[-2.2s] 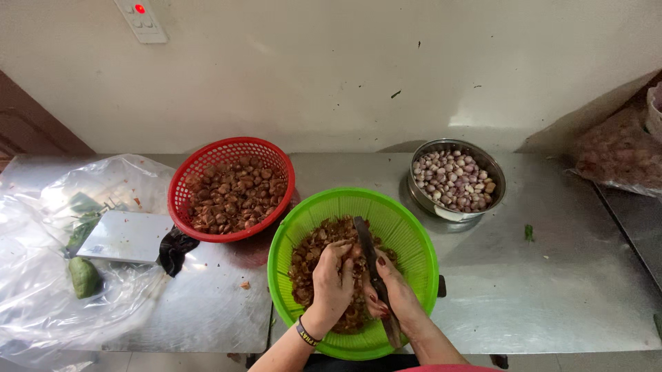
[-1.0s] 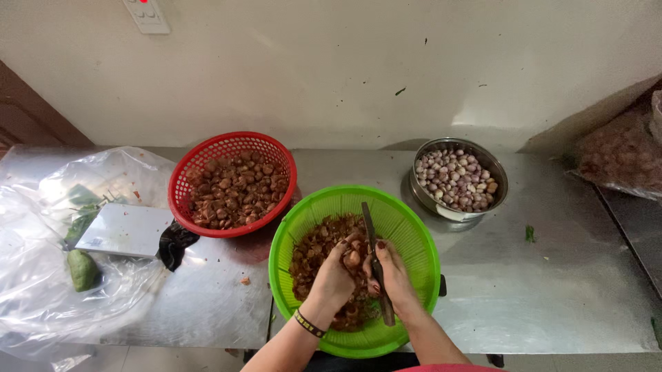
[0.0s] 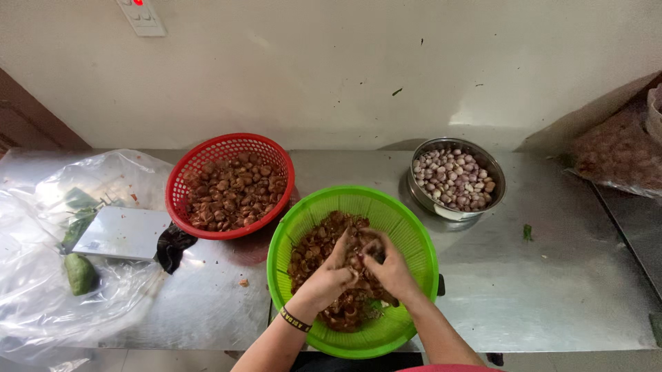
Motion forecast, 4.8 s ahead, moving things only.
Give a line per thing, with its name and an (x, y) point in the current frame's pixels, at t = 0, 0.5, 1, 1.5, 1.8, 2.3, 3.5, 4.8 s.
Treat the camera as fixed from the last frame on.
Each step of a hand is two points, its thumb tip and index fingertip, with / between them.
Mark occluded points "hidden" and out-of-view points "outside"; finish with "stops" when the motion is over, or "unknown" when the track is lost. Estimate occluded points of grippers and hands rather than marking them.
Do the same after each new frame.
dark-bladed knife: (379, 253) (385, 235) (381, 256) (377, 279) (383, 279) (391, 272) (383, 284) (390, 272)
small shallot: (358, 258) (358, 252) (349, 246) (351, 244) (352, 245) (352, 244) (350, 251) hidden
left hand: (349, 276)/(349, 232) (354, 253)/(358, 250) (342, 244)/(351, 237) (348, 250)/(350, 243) (348, 249)/(351, 242) (351, 246)/(353, 241) (350, 255)/(354, 242) (346, 240)/(350, 236)
right hand: (366, 259)/(367, 233) (370, 249)/(372, 228) (363, 265)/(360, 236) (368, 268)/(362, 243) (378, 263)/(365, 245) (381, 256)/(375, 234) (381, 270)/(363, 246) (387, 255)/(380, 235)

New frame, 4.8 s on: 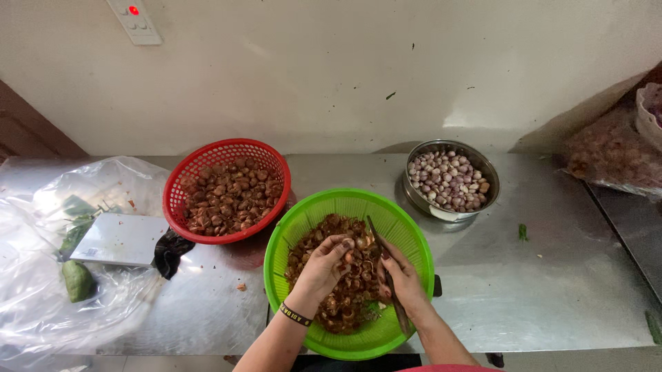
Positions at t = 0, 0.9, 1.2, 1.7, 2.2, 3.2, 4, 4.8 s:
dark-bladed knife: (388, 274) (346, 267) (346, 268) (435, 181) (380, 281) (372, 273) (375, 286) (374, 287)
small shallot: hidden hidden hidden (341, 252) (344, 241) (348, 238) (344, 245) (345, 247)
left hand: (344, 243)/(347, 238) (351, 260)/(350, 262) (343, 259)/(349, 259) (338, 248)/(342, 239) (343, 250)/(343, 236) (347, 248)/(344, 231) (344, 250)/(349, 244) (347, 251)/(348, 250)
right hand: (384, 257)/(377, 237) (356, 281)/(333, 253) (363, 287)/(332, 253) (423, 177)/(431, 151) (370, 260)/(362, 239) (373, 249)/(359, 246) (367, 268)/(359, 242) (363, 274)/(359, 248)

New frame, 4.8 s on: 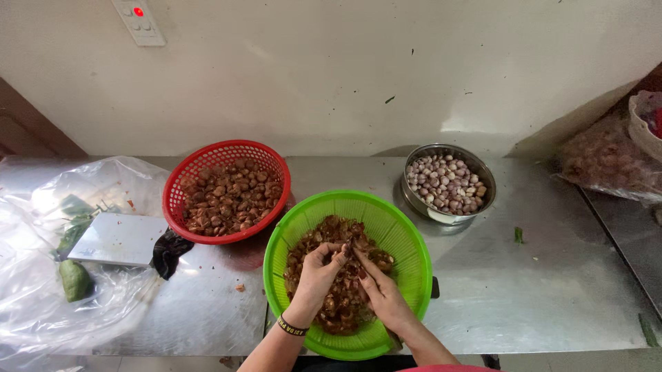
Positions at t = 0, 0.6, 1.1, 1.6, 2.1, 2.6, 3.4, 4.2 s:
dark-bladed knife: (372, 289) (381, 292) (382, 286) (381, 283) (383, 291) (386, 290) (387, 290) (378, 290)
small shallot: (343, 249) (349, 251) (350, 253) (353, 252) (352, 254) (354, 258) (355, 255) (351, 252)
right hand: (362, 276)/(357, 250) (369, 270)/(360, 245) (375, 266)/(359, 252) (378, 262)/(378, 289) (378, 268)/(359, 253) (379, 265)/(363, 271) (381, 264)/(360, 256) (376, 268)/(362, 245)

